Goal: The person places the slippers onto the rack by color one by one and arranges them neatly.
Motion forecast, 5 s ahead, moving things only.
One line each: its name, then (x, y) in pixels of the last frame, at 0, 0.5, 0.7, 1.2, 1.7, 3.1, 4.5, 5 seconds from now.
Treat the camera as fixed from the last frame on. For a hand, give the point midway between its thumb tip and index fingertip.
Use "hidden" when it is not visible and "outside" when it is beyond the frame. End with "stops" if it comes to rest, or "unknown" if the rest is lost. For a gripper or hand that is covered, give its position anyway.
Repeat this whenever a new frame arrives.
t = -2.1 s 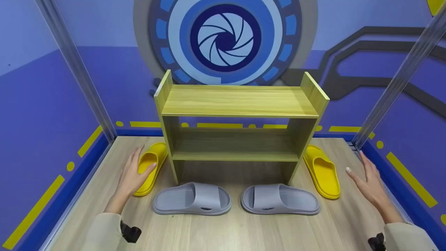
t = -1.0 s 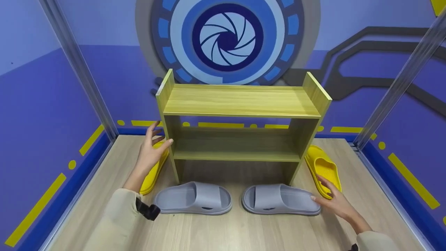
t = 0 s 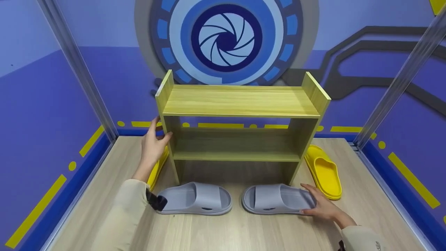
gray slipper: (281, 200) (281, 200) (281, 200) (279, 202) (278, 200) (281, 187) (286, 192) (285, 181)
right hand: (303, 199) (301, 201) (302, 202) (303, 206) (302, 204) (309, 193) (313, 187) (317, 177)

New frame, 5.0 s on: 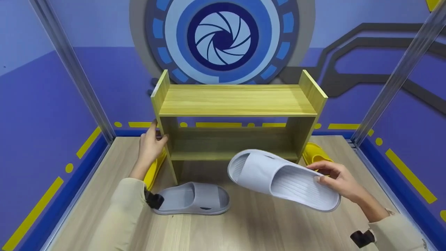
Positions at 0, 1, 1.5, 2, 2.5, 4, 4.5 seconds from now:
gray slipper: (283, 180) (289, 126) (289, 115) (286, 109) (277, 105) (271, 95) (271, 95)
right hand: (315, 175) (326, 136) (321, 125) (313, 122) (296, 125) (295, 115) (330, 112)

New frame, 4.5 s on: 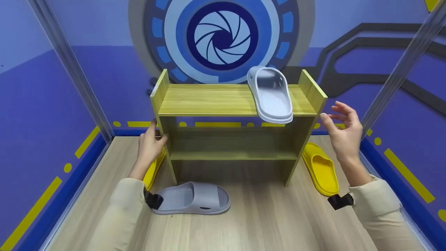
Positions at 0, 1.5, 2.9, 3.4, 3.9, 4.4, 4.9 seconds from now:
left hand: (167, 130) (167, 130) (196, 183) (191, 196) (187, 200) (184, 202) (184, 203)
right hand: (330, 112) (304, 135) stops

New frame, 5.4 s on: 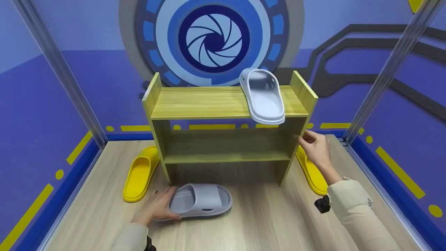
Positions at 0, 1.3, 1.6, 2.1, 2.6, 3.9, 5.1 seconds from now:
gray slipper: (193, 201) (205, 182) (207, 177) (207, 165) (209, 152) (195, 115) (195, 106)
left hand: (182, 204) (192, 183) (192, 179) (190, 167) (190, 155) (183, 123) (177, 122)

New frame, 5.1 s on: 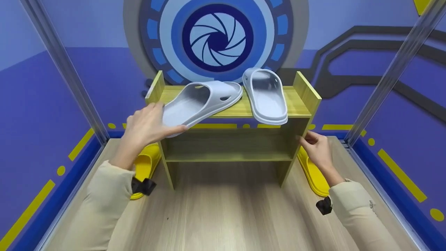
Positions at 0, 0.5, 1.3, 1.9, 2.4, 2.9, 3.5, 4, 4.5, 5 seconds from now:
gray slipper: (198, 105) (206, 110) (219, 100) (221, 97) stops
left hand: (180, 121) (187, 128) (216, 117) (218, 115) (218, 115) (203, 115) (157, 119) (139, 133) (144, 160) (142, 169)

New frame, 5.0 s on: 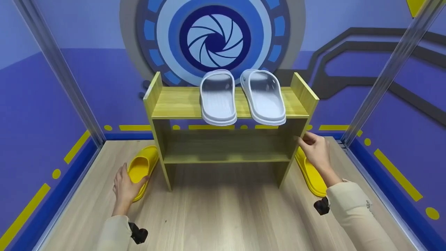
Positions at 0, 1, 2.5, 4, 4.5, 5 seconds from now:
yellow slipper: (141, 172) (140, 172) (142, 172) (125, 172) (119, 180) (119, 188)
left hand: (139, 172) (135, 187) (139, 192) (113, 189) (102, 194) (98, 199)

